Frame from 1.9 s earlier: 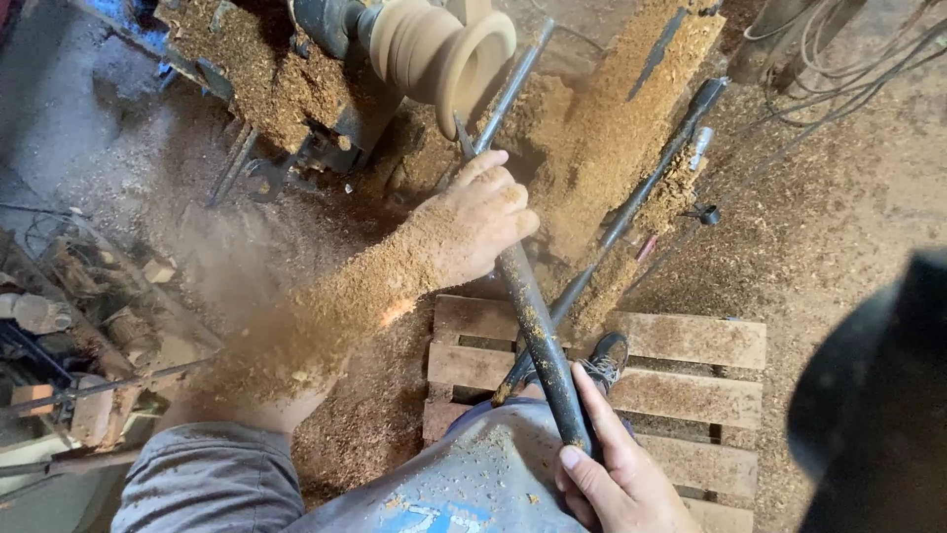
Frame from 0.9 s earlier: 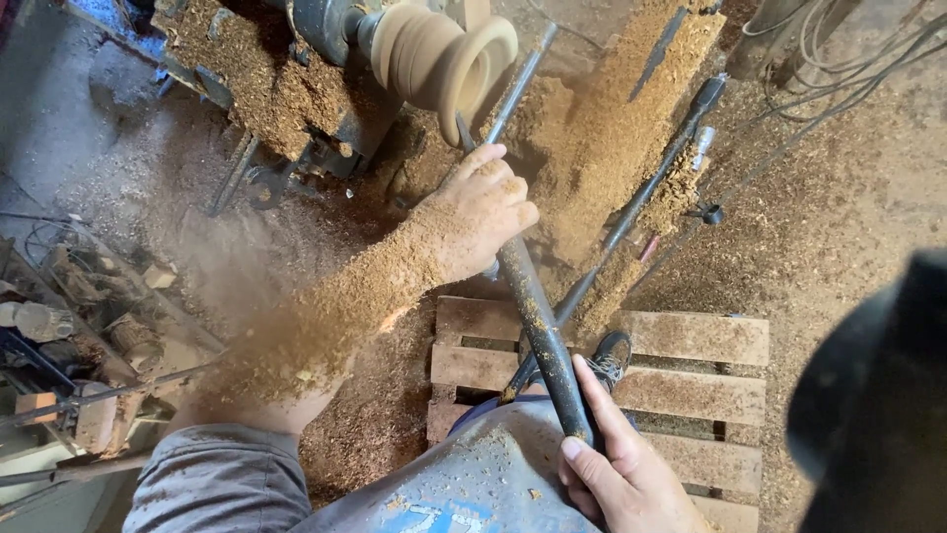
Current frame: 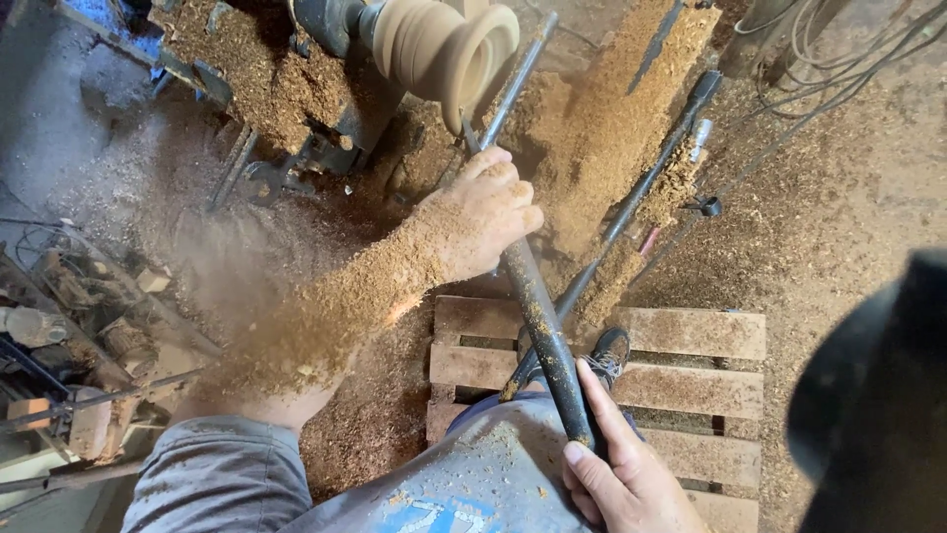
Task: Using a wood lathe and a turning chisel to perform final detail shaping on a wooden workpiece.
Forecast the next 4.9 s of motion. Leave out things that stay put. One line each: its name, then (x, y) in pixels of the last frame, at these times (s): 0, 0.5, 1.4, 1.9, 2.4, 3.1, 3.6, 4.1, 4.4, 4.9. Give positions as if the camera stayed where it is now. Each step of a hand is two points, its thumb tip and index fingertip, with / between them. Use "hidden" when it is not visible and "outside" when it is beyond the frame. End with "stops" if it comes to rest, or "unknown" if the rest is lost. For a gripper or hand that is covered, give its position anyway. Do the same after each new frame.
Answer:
turning chisel with long black handle: (531, 296) (535, 297) (533, 276) (539, 291) (535, 287) (539, 292) (529, 282) (524, 293) (526, 301) (540, 315)
left hand: (498, 226)/(523, 228) (497, 230)/(526, 233) (500, 215)/(528, 212) (512, 220)/(533, 226) (506, 225)/(528, 225) (513, 226)/(534, 231) (494, 221)/(521, 222) (500, 238)/(523, 230) (497, 241)/(522, 240) (523, 245)/(542, 244)
right hand: (568, 452)/(578, 361) (572, 451)/(582, 364) (576, 426)/(583, 340) (584, 444)/(588, 358) (581, 438)/(586, 354) (584, 446)/(590, 360) (569, 434)/(579, 349) (556, 448)/(572, 361) (558, 457)/(573, 371) (562, 470)/(592, 381)

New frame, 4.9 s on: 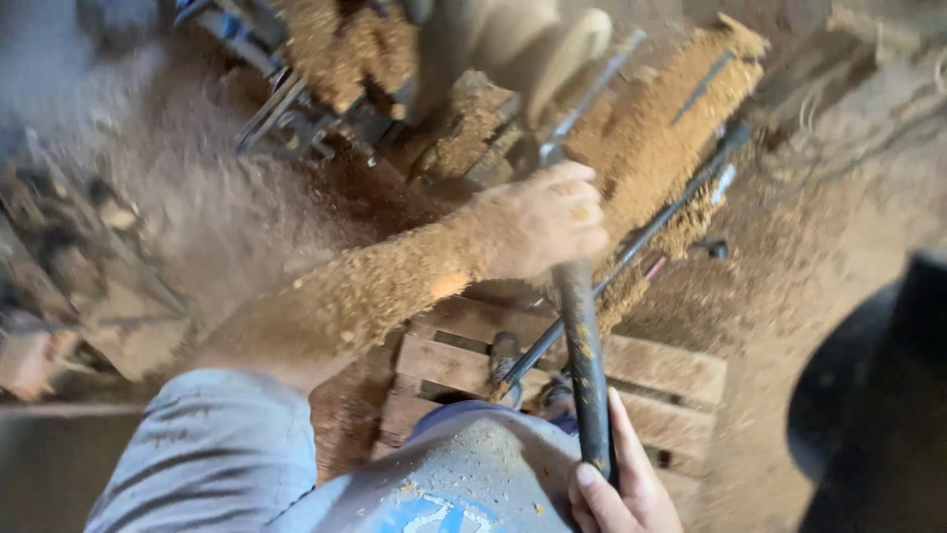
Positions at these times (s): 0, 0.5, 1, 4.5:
turning chisel with long black handle: (579, 318) (630, 298) (458, 404) (503, 179)
left hand: (575, 247)/(597, 250) (609, 267)/(609, 294) (371, 376)/(389, 378) (419, 325)/(425, 339)
right hand: (578, 471)/(613, 390) (594, 487)/(657, 408) (628, 489)/(609, 394) (826, 278)/(799, 245)

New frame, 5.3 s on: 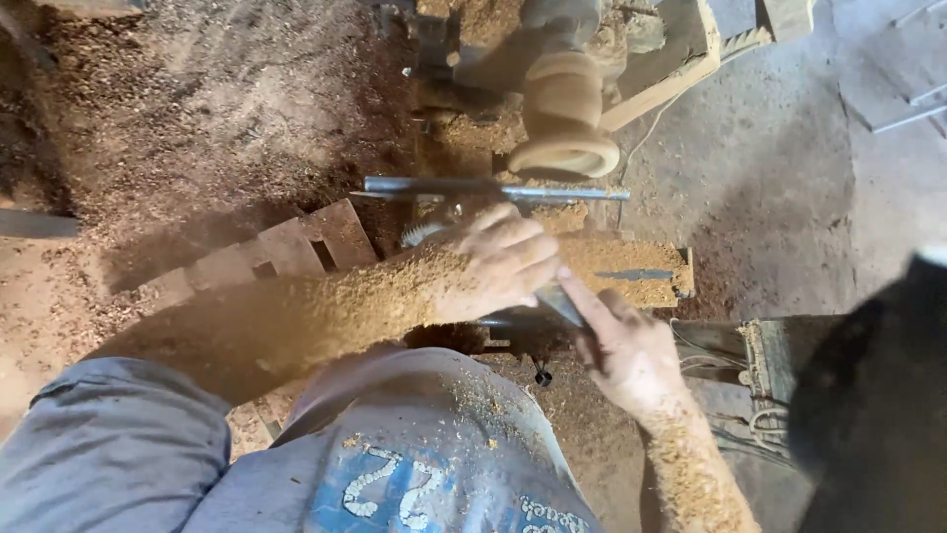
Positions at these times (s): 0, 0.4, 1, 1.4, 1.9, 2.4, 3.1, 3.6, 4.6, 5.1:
flat steel scraper chisel: (550, 293) (579, 225) (591, 213) (597, 208) (601, 203) (600, 204) (598, 206) (593, 211) (591, 229) (592, 230)
left hand: (528, 298)/(545, 259) (552, 256)/(577, 222) (557, 214)/(591, 194) (565, 211)/(597, 189) (564, 210)/(601, 184) (564, 209)/(595, 184) (564, 199)/(599, 181) (560, 203)/(593, 187) (583, 214)/(622, 194) (583, 216)/(614, 199)
right hand: (578, 326)/(563, 270) (619, 275)/(602, 220) (616, 247)/(603, 197) (626, 241)/(604, 188) (631, 240)/(604, 187) (628, 238)/(603, 186) (625, 245)/(600, 191) (617, 241)/(605, 201) (609, 253)/(606, 243) (604, 251)/(607, 241)

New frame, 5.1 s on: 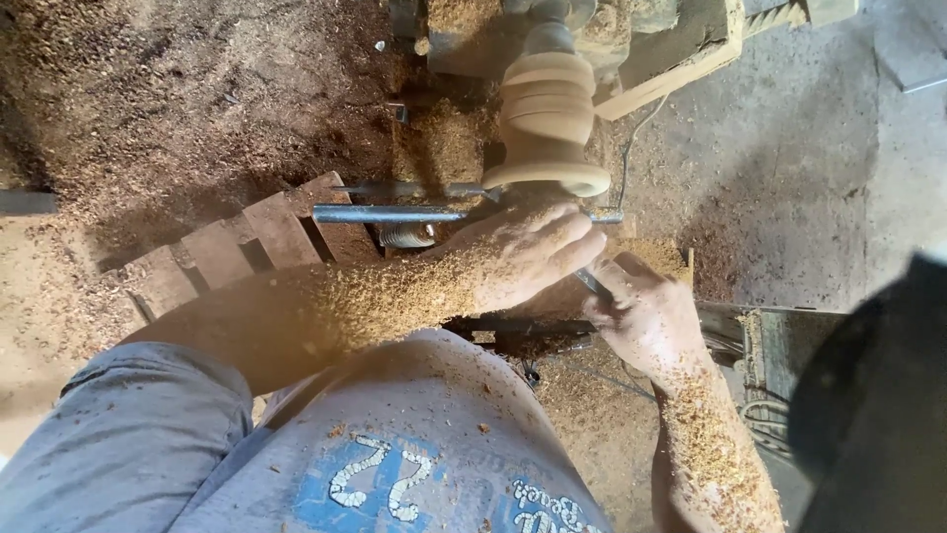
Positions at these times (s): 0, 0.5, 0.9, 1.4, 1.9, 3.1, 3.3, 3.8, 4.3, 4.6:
left hand: (564, 248)/(598, 235) (573, 244)/(596, 231) (575, 232)/(604, 222) (586, 228)/(617, 223) stops
right hand: (585, 292)/(590, 279) (586, 296)/(590, 262) (591, 291)/(589, 257) (594, 289)/(591, 247) (590, 286)/(593, 247) (592, 284)/(598, 269) (591, 283)/(593, 256) (590, 286)/(590, 259) (593, 292)/(586, 265) (592, 283)/(591, 254)

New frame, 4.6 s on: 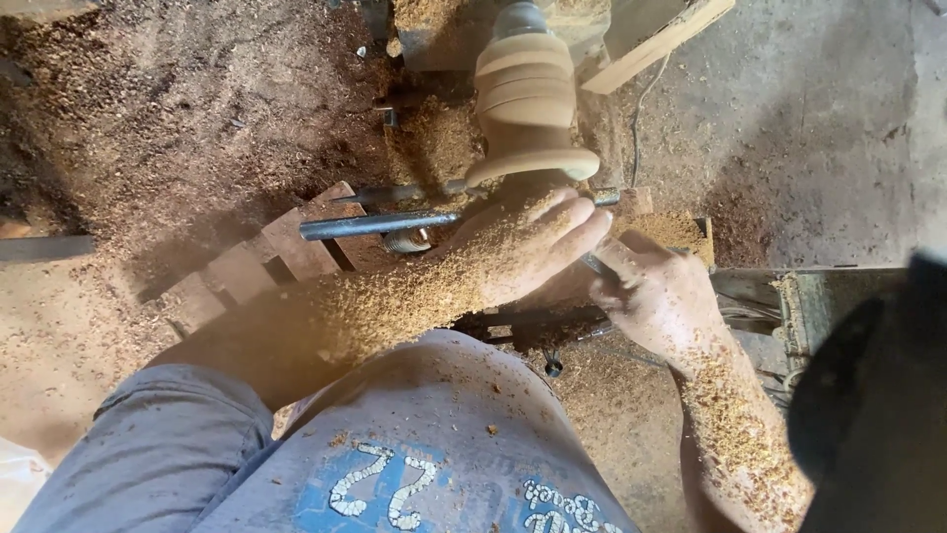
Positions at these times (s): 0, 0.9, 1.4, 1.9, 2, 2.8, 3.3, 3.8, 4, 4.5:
left hand: (581, 216)/(612, 203) (593, 214)/(622, 201) (595, 220)/(623, 206) (586, 227)/(608, 217) (584, 233)/(605, 220) (593, 238)/(611, 223) (573, 219)/(626, 226) (578, 240)/(605, 237) (578, 250)/(604, 247) (568, 239)/(616, 227)
right hand: (591, 272)/(586, 241) (602, 267)/(593, 234) (590, 269)/(590, 244) (604, 272)/(583, 235) (602, 271)/(577, 231) (587, 274)/(581, 243) (597, 272)/(583, 236) (585, 281)/(586, 262) (591, 281)/(579, 257) (584, 277)/(579, 239)

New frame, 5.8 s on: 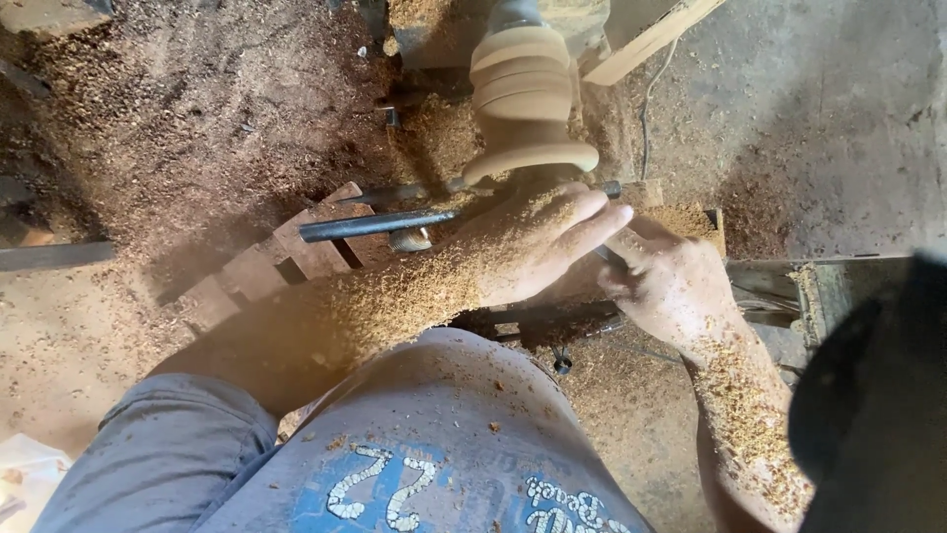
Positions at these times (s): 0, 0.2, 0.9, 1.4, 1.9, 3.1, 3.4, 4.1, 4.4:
flat steel scraper chisel: (590, 244) (588, 246) (576, 261) (569, 266) (559, 271) (520, 289) (508, 299) (569, 267) (578, 257)
left hand: (578, 224)/(626, 209) (567, 226)/(619, 212) (558, 252)/(606, 230) (555, 258)/(598, 242) (542, 268)/(580, 253) (503, 283)/(545, 285) (493, 292)/(538, 304) (553, 264)/(585, 250) (560, 265)/(597, 233)
right hand: (592, 263)/(595, 236) (590, 266)/(593, 241) (585, 285)/(583, 259) (584, 294)/(582, 265) (573, 307)/(577, 279) (534, 332)/(547, 325) (514, 340)/(522, 338) (591, 298)/(577, 273) (600, 288)/(567, 234)

